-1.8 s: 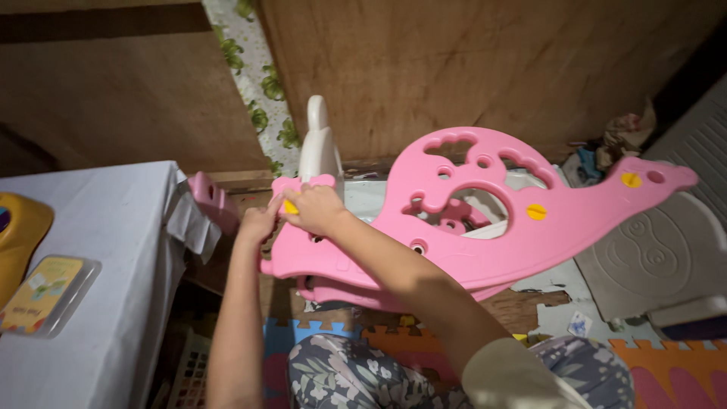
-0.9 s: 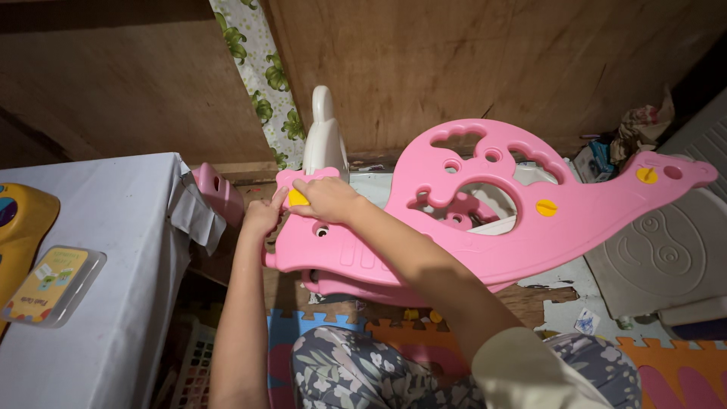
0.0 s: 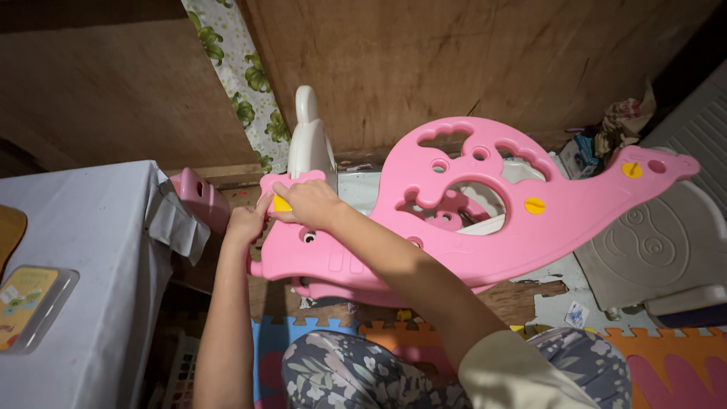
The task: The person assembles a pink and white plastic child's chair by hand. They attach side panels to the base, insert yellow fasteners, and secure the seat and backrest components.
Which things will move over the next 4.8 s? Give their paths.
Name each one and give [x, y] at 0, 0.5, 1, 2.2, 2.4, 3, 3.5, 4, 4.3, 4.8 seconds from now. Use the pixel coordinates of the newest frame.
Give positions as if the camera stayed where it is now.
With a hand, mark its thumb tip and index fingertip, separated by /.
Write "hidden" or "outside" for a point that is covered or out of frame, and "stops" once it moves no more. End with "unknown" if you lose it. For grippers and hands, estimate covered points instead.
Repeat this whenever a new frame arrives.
pink and white plastic chair frame: [457, 229] [457, 231] [448, 229] [445, 224] [445, 225] [441, 233] stops
large yellow plastic hex nut: [282, 203] [280, 205] [286, 199] [281, 217] [281, 220] [261, 234] [267, 248] [273, 288] [274, 290] [279, 304]
left hand: [270, 194]/[266, 223] [271, 194]/[266, 223] [267, 182]/[261, 209] [314, 165]/[294, 161] [311, 164]/[287, 155] [286, 155]/[252, 135] [281, 164]/[244, 150] [250, 150]/[203, 129] [252, 140]/[218, 107] [253, 134]/[226, 108]
right hand: [275, 219]/[284, 194] [274, 218]/[283, 194] [412, 158]/[407, 136] [606, 186]/[569, 185] [614, 182]/[576, 180] [622, 179]/[581, 175] [615, 185]/[575, 179] [618, 194]/[577, 186] [618, 200]/[577, 190] [686, 207]/[633, 193]

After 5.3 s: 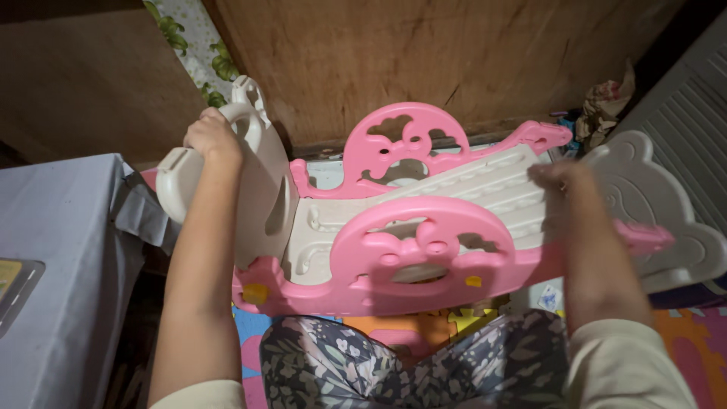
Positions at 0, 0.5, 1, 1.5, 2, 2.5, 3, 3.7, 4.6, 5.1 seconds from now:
pink and white plastic chair frame: [415, 216] [411, 212] [419, 182] [411, 174] [412, 187] [411, 194] [408, 200] [400, 201] [398, 210] [397, 207]
large yellow plastic hex nut: [254, 293] [255, 298] [273, 266] hidden hidden hidden hidden hidden hidden hidden
left hand: [223, 127]/[199, 106] [228, 136]/[201, 127] [172, 122]/[179, 148] [165, 221]/[197, 221] [177, 221]/[171, 208] [230, 172]/[211, 158] [243, 191]/[224, 186] [285, 177]/[257, 178] [331, 171]/[333, 180] [330, 176]/[331, 184]
right hand: [522, 168]/[546, 180] [519, 181]/[537, 191] [581, 138]/[577, 144] [593, 152]/[567, 161] [594, 176]/[566, 188] [594, 193]/[562, 198] [587, 203]/[549, 204] [569, 196]/[552, 186] [434, 261]/[433, 258] [425, 281]/[423, 252]

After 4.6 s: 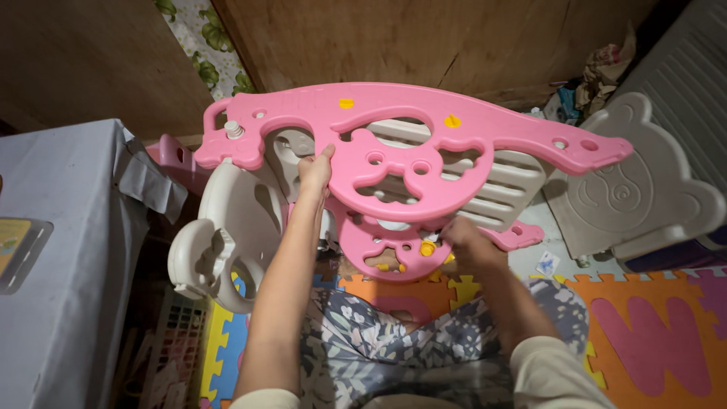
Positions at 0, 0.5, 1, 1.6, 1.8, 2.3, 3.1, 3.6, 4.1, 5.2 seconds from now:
large yellow plastic hex nut: [427, 248] [428, 242] [430, 235] [483, 149] [435, 123] [401, 132] [301, 131] [245, 148] [238, 152] [245, 148]
left hand: [330, 143]/[333, 153] [329, 149]/[330, 158] [330, 147]/[333, 157] [332, 140]/[327, 149] [286, 140]/[269, 140] [250, 174]/[202, 156] [259, 207]/[247, 196] [253, 191]/[225, 185] [237, 161]/[232, 144] [259, 154]/[236, 139]
right hand: [434, 233]/[433, 231] [425, 253]/[423, 225] [418, 221]/[414, 204] [488, 148]/[477, 145] [438, 120]/[428, 119] [418, 122]/[393, 124] [299, 132]/[294, 116] [254, 156]/[232, 135] [244, 162]/[227, 145] [430, 127]/[448, 98]

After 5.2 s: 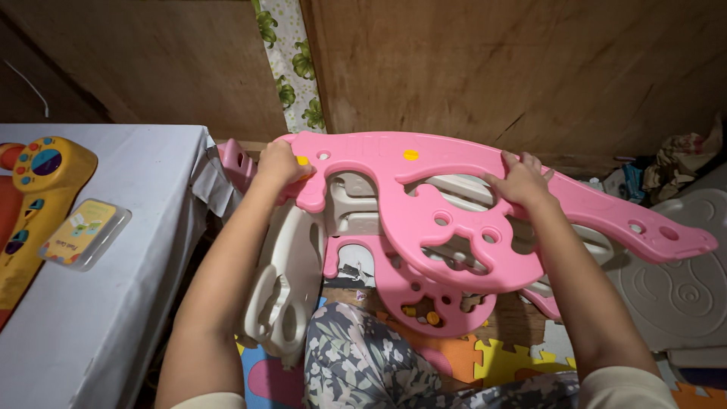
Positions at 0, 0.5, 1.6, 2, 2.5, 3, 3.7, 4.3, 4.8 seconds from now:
left hand: [312, 174]/[294, 155] [310, 171]/[288, 158] [315, 172]/[287, 160] [316, 174]/[289, 161] [315, 176]/[289, 165] [313, 176]/[293, 167] [305, 179]/[296, 159] [305, 179]/[291, 157] [314, 170]/[286, 168]

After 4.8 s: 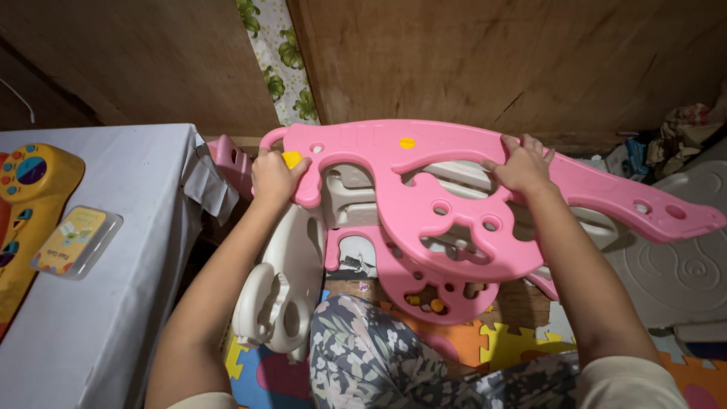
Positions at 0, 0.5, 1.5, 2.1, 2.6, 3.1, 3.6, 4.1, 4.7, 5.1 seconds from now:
pink and white plastic chair frame: [443, 209] [443, 209] [443, 209] [443, 210] [443, 209] [442, 208] [435, 205] [432, 208] [437, 195] [439, 200]
large yellow plastic hex nut: [291, 160] [291, 160] [292, 160] [289, 154] [289, 154] [289, 154] [285, 143] [288, 126] [298, 102] [305, 102]
left hand: [309, 162]/[281, 162] [310, 163]/[282, 162] [310, 164]/[284, 161] [344, 165]/[335, 136] [361, 177]/[363, 169] [295, 186]/[265, 167] [280, 197]/[267, 185] [250, 196]/[230, 185] [252, 192]/[228, 183] [258, 149]/[228, 139]
right hand: [482, 165]/[505, 137] [482, 164]/[505, 136] [481, 163]/[504, 135] [554, 171]/[547, 158] [580, 237]/[589, 236] [601, 211]/[595, 217] [598, 201]/[601, 211] [594, 182]/[609, 197] [588, 161]/[608, 185] [591, 157]/[614, 176]

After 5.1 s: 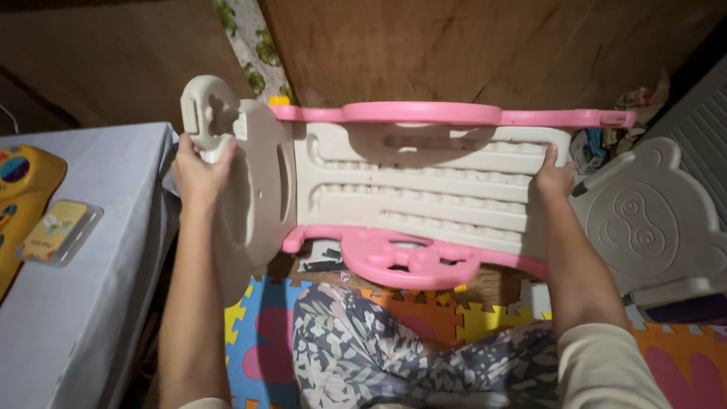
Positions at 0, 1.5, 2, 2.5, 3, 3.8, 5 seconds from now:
pink and white plastic chair frame: [409, 187] [398, 202] [388, 206] [383, 208] [382, 217] [379, 213] [381, 209]
large yellow plastic hex nut: hidden [272, 268] [255, 267] stops
white plastic seat panel with pegs: hidden [544, 185] [544, 185] [532, 197] [524, 200] [528, 204] [443, 158]
left hand: [233, 145]/[205, 137] [260, 121]/[242, 115] [245, 120]/[221, 114] [379, 150]/[378, 133] [419, 185]/[424, 145] [407, 184]/[409, 145] [383, 136]/[395, 136]
right hand: [551, 143]/[575, 161] [516, 181]/[528, 170] [500, 190]/[511, 179] [535, 183]/[553, 178] [526, 190]/[558, 172] [537, 196]/[561, 191] [502, 139]/[507, 133]

